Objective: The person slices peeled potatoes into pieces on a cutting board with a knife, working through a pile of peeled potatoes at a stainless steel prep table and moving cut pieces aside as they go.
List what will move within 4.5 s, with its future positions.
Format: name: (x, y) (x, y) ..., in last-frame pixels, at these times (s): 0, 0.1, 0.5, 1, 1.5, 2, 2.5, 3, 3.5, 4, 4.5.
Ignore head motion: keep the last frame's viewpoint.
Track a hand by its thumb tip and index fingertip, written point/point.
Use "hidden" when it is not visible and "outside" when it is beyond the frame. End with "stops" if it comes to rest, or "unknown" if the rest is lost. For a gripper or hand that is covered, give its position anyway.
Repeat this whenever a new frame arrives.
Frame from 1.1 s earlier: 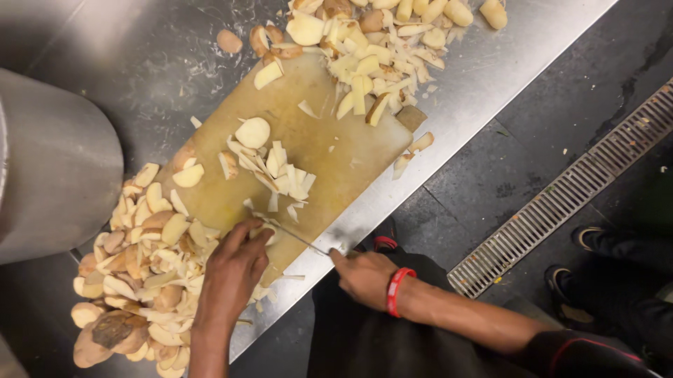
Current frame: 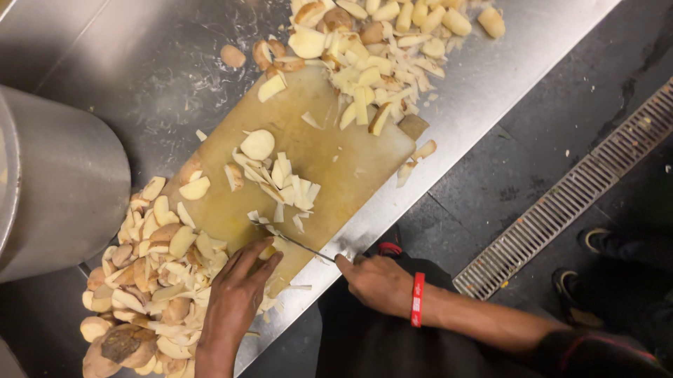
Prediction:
kitchen knife: (300, 245) (299, 244) (289, 244) (287, 248) (283, 247) (277, 247) (287, 244) (272, 249) (276, 247) (282, 244) (282, 245)
left hand: (260, 278)/(279, 252) (268, 270)/(274, 246) (279, 251)/(266, 236) (273, 256)/(265, 240) (271, 259)/(266, 243) (267, 261)/(266, 245) (275, 252)/(256, 243) (271, 255)/(255, 240) (266, 261)/(256, 240) (263, 266)/(261, 246) (256, 275)/(264, 251)
right hand: (355, 279)/(344, 259) (354, 282)/(344, 259) (351, 288)/(341, 260) (350, 289)/(338, 262) (348, 287)/(335, 260) (341, 284)/(329, 259) (340, 281)/(330, 257) (339, 284)/(328, 261) (339, 283)/(328, 259) stops

